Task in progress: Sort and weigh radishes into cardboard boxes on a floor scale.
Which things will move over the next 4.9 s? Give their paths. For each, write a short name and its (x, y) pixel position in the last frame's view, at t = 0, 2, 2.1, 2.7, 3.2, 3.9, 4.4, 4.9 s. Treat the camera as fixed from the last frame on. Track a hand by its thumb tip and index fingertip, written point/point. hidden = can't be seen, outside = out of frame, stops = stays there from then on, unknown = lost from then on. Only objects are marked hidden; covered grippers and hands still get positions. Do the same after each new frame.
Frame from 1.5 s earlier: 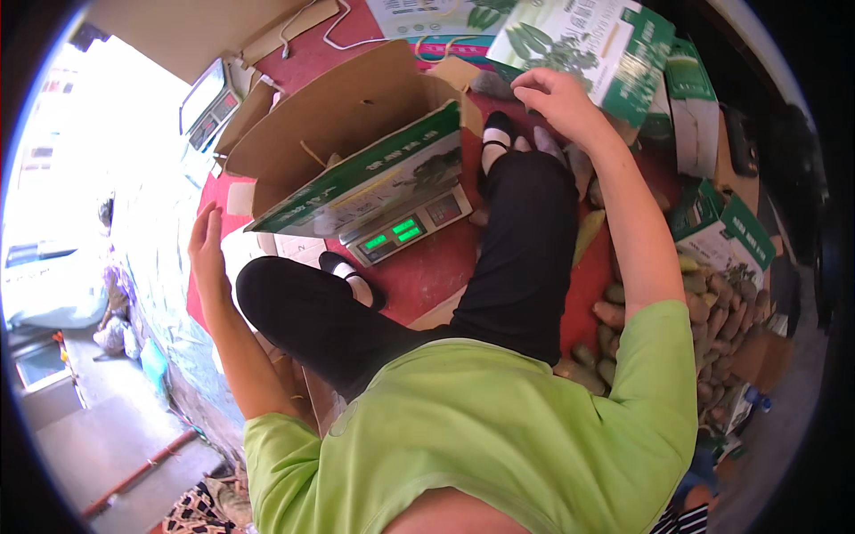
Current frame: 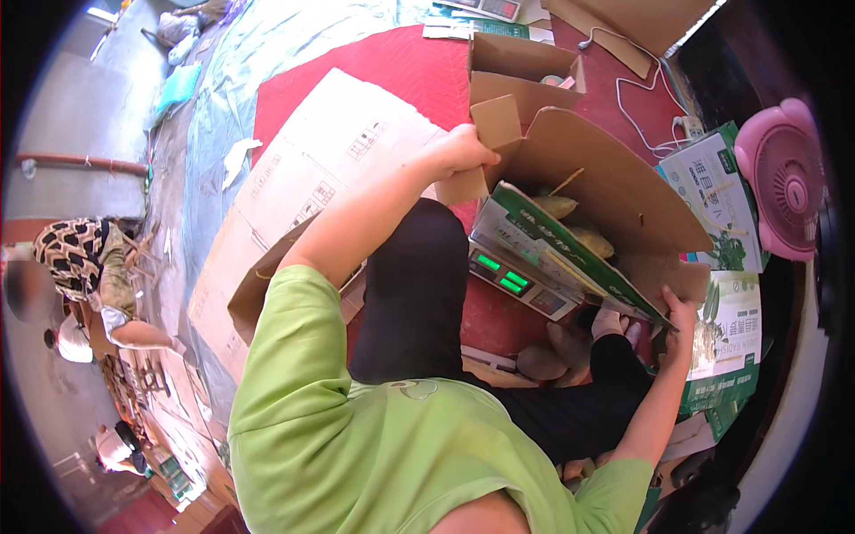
green and white cardboard radish box: (581, 224) (332, 179) (332, 179) (332, 179) (342, 176) (330, 192) (284, 251) (320, 320)
green and white cardboard radish box: (267, 287) (310, 277) (308, 277) (288, 334) (290, 355) (290, 355) (290, 355) hidden
left hand: (495, 161)/(489, 158) (309, 328)/(310, 321) (306, 329)/(307, 323) (273, 365)/(273, 363) (310, 227)/(314, 182) (280, 238)/(283, 235) (235, 287)/(246, 284) (343, 212)/(363, 197)
right hand: (665, 289)/(670, 281) (532, 213)/(533, 205) (533, 217)/(534, 208) (574, 247)/(572, 238) (612, 268)/(611, 255) (644, 295)/(643, 281) (636, 284)/(635, 272) (703, 343)/(705, 325)

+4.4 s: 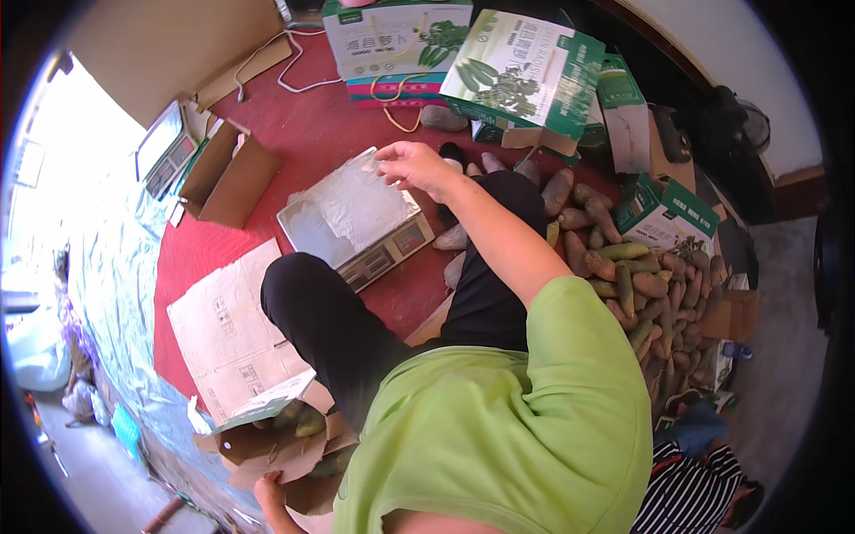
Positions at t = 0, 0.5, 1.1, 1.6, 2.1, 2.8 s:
empty green and white radish box: (524, 77) (524, 77) (524, 77) (520, 72) (530, 78) (590, 131)
left hand: (277, 481)/(280, 472) (216, 374)/(214, 356) (333, 239)/(335, 221) (326, 248)/(326, 228) (326, 243)/(323, 224) (331, 238)/(329, 217)
right hand: (380, 165)/(377, 159) (461, 104)/(453, 96) (542, 148)/(543, 150) (520, 128)/(526, 135) (546, 114)/(542, 118) (636, 133)/(645, 133)

